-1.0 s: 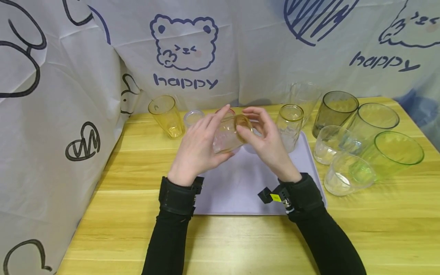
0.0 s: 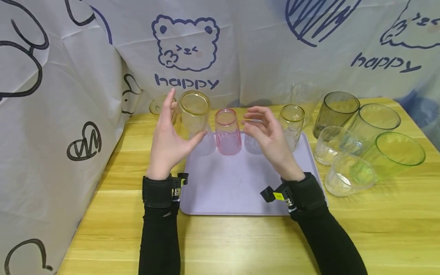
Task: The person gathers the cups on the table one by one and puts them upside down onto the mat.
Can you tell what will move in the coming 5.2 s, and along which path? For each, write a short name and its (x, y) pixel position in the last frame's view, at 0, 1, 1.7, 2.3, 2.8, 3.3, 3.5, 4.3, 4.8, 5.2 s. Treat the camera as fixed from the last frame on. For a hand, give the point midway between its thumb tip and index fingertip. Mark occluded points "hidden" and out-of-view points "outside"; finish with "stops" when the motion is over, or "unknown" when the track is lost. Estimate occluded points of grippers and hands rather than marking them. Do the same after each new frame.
short amber glass cup: (195, 114) (193, 125) (198, 149) (199, 158) (201, 164) stops
left hand: (191, 113) (191, 120) (199, 149) (200, 157) (202, 162) (198, 160) (197, 157) (187, 144) (152, 108) (157, 109)
right hand: (245, 120) (244, 120) (243, 121) (242, 122) (240, 124) (225, 139) (217, 148) (209, 153) (206, 139) (202, 136)

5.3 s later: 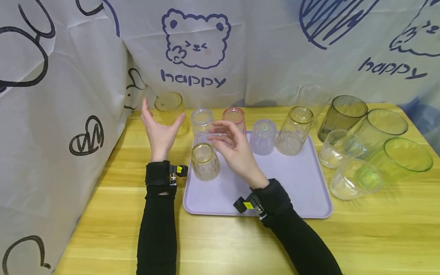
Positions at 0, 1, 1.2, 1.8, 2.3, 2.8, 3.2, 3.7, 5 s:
tall amber glass cup: (172, 113) (172, 113) (172, 113) (170, 117) (168, 122) (168, 123) (164, 114) (163, 99) (235, 110)
left hand: (166, 107) (170, 109) (170, 108) (168, 110) (168, 115) (171, 115) (168, 108) (167, 96) (234, 104)
right hand: (212, 133) (214, 134) (212, 138) (205, 141) (205, 141) (209, 138) (211, 136) (224, 128) (256, 116)

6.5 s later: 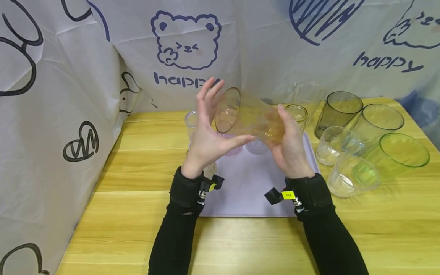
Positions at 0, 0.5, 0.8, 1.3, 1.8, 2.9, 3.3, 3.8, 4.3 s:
tall amber glass cup: (249, 117) (253, 120) (254, 122) (259, 124) (262, 121) (268, 112) (273, 116) (272, 117) (272, 128)
left hand: (230, 112) (240, 117) (244, 122) (245, 126) (246, 124) (253, 121) (258, 125) (257, 127) (254, 125)
right hand: (269, 109) (272, 110) (271, 110) (269, 111) (279, 105) (278, 101) (277, 101) (276, 102) (268, 110)

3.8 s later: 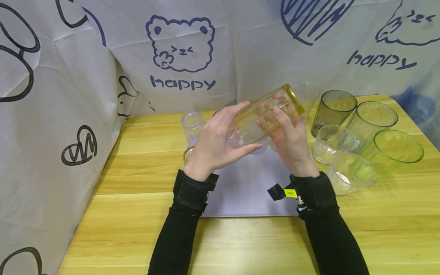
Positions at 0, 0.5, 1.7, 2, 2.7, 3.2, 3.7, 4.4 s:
tall amber glass cup: (265, 116) (266, 128) (248, 155) (245, 156) (244, 155) (243, 155) (229, 157) (227, 153)
left hand: (251, 126) (248, 125) (228, 143) (227, 149) (219, 149) (208, 149) (208, 150) (213, 143)
right hand: (269, 102) (262, 110) (237, 137) (233, 142) (235, 142) (241, 146) (235, 149) (241, 142)

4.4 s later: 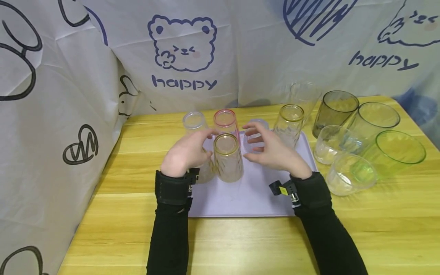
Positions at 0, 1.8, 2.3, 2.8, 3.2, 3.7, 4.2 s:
left hand: (214, 143) (288, 135) (288, 137) (291, 139) (295, 141) (311, 144) (343, 148)

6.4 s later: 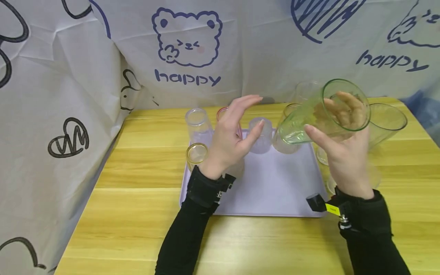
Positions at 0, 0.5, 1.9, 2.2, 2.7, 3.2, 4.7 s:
tall green glass cup: (323, 115) (298, 117) (294, 116) (290, 114) (287, 119) (278, 124) (271, 136)
left hand: (260, 112) (264, 116) (278, 127) (273, 123) (271, 123) (266, 123) (267, 128)
right hand: (316, 114) (292, 114) (297, 106) (306, 103) (329, 100) (312, 110) (267, 136)

